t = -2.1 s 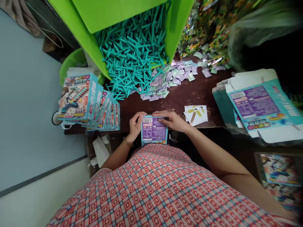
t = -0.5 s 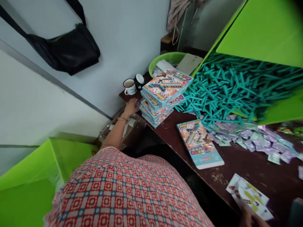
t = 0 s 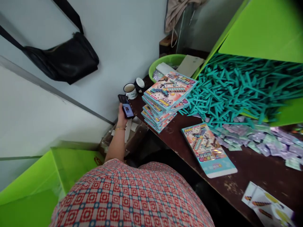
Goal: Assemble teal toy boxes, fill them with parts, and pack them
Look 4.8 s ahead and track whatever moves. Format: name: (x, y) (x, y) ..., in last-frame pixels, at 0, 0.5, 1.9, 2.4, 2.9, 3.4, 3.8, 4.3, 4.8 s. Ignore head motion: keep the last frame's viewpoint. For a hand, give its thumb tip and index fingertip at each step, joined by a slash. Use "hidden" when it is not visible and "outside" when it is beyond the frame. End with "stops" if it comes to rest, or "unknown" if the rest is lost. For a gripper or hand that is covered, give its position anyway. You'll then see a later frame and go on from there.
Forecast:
teal toy box: (206, 148) (206, 148) (206, 148) (206, 148) (206, 148) (207, 138) (208, 136) (210, 134) (219, 141)
black smartphone: (126, 107) (173, 122) (208, 157) (130, 111) hidden hidden hidden hidden hidden
white picture card: (274, 211) (279, 215) (300, 225) (277, 211) (277, 213) (287, 216) hidden hidden hidden
small lilac sachet: hidden hidden hidden hidden hidden hidden hidden (252, 143) (227, 145)
left hand: (127, 100)/(131, 101) (154, 109)/(182, 121) (206, 146)/(214, 164) (137, 116)/(132, 114) (149, 129)/(152, 130) (222, 163)/(225, 162) (222, 135)/(217, 134) (214, 129)/(210, 130) (217, 133)/(213, 134)

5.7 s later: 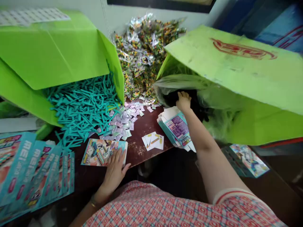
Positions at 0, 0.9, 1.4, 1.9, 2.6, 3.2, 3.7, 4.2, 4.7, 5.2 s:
teal toy box: (103, 153) (104, 155) (104, 155) (104, 155) (104, 155) (104, 155) (106, 154) (100, 146) (106, 152) (116, 159)
black plastic grid pieces: hidden (118, 141) (111, 132) (105, 144) (104, 145) (108, 147) (133, 131) (122, 141) (104, 158) (107, 165)
clear bag of colourful beads: hidden (131, 96) (117, 121) (96, 142) (99, 142) (114, 145) (138, 133) hidden hidden hidden
teal plastic tool: hidden hidden hidden (107, 116) (104, 133) (117, 146) (137, 136) (125, 145) (107, 157) (114, 165)
left hand: (128, 162)/(127, 150) (117, 139)/(120, 137) (106, 133)/(110, 131) (99, 144)/(98, 142) (104, 139)/(105, 138) (118, 154)/(113, 142) (126, 170)/(122, 154) (90, 140)/(91, 153) (84, 158)/(95, 158) (89, 167)/(105, 157)
right hand: (176, 99)/(177, 95) (127, 101)/(129, 98) (122, 129)/(118, 127) (103, 116)/(104, 114) (100, 130)/(100, 130) (114, 143)/(112, 134) (141, 133)/(143, 130) (108, 155)/(106, 153) (120, 143)/(116, 140) (127, 148)/(124, 145)

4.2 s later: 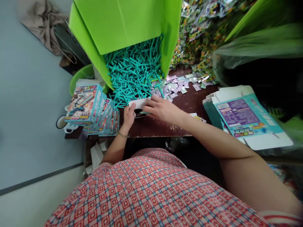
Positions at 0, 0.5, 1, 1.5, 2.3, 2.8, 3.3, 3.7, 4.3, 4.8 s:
teal toy box: (140, 107) (144, 112) (151, 121) (143, 116) (149, 116) (76, 96) stops
black plastic grid pieces: (159, 108) (143, 116) (144, 122) hidden hidden hidden hidden hidden hidden hidden
teal plastic tool: (161, 112) (146, 116) (149, 124) hidden hidden hidden hidden hidden hidden hidden
teal toy box: (246, 117) (246, 117) (246, 117) (246, 117) (246, 117) (246, 117) (247, 112) (241, 110) (173, 111) (163, 116)
left hand: (133, 100)/(133, 111) (130, 109)/(136, 114) (133, 117)/(143, 116) (141, 112)/(143, 102) (144, 126)/(139, 115) (90, 117)/(78, 105) unknown
right hand: (147, 113)/(146, 112) (159, 106)/(155, 103) (164, 115)/(160, 113) (146, 116)/(138, 110) (158, 111)/(152, 101) (211, 107)/(214, 97) (228, 112)/(237, 109) (249, 113)/(277, 112) (172, 115)/(183, 107) (173, 122)/(169, 117)

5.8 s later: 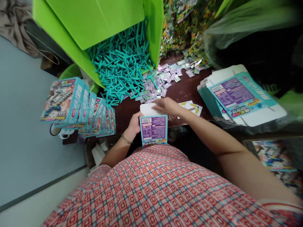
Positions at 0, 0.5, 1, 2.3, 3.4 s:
teal toy box: (154, 128) (154, 130) (154, 131) (128, 115) (135, 117)
small lilac sachet: (156, 110) (156, 110) (156, 110) (164, 126) hidden
left hand: (144, 116)/(147, 111) (143, 116)/(146, 111) (138, 116)/(147, 120) (137, 117)/(139, 115) (117, 125)/(125, 120)
right hand: (153, 109)/(153, 109) (153, 114)/(150, 113) (156, 119)/(153, 119) (166, 128)/(161, 126) (195, 120)/(192, 117)

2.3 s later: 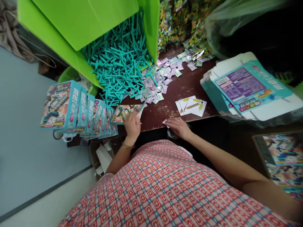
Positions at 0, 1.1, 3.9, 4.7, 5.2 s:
teal toy box: (127, 113) (134, 116) (140, 111) stops
clear bag of colourful beads: hidden hidden (163, 88) (143, 99) (147, 98)
black plastic grid pieces: hidden hidden hidden (188, 68) (144, 88)
left hand: (137, 116)/(139, 113) (115, 126)/(124, 119) (162, 72)/(163, 73) (142, 91)/(143, 93) (144, 90)/(142, 90)
right hand: (168, 125)/(163, 123) (198, 115)/(195, 112) (212, 37)/(215, 40) (183, 66)/(191, 66) (143, 79)/(143, 79)

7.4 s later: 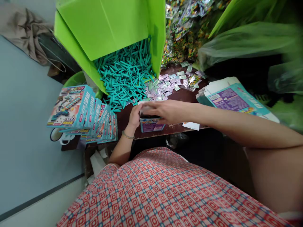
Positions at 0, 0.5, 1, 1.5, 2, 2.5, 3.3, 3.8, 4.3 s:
teal toy box: (152, 121) (150, 109) (152, 111) (151, 115) (149, 116) (149, 115) (42, 90) (64, 106) (63, 103)
left hand: (142, 102)/(142, 106) (140, 106)/(145, 106) (132, 104)/(142, 103) (149, 112)/(150, 102) (143, 112)/(145, 106) (143, 120)/(144, 114) (58, 122)/(29, 112) (63, 121)/(61, 116) (54, 124)/(54, 117)

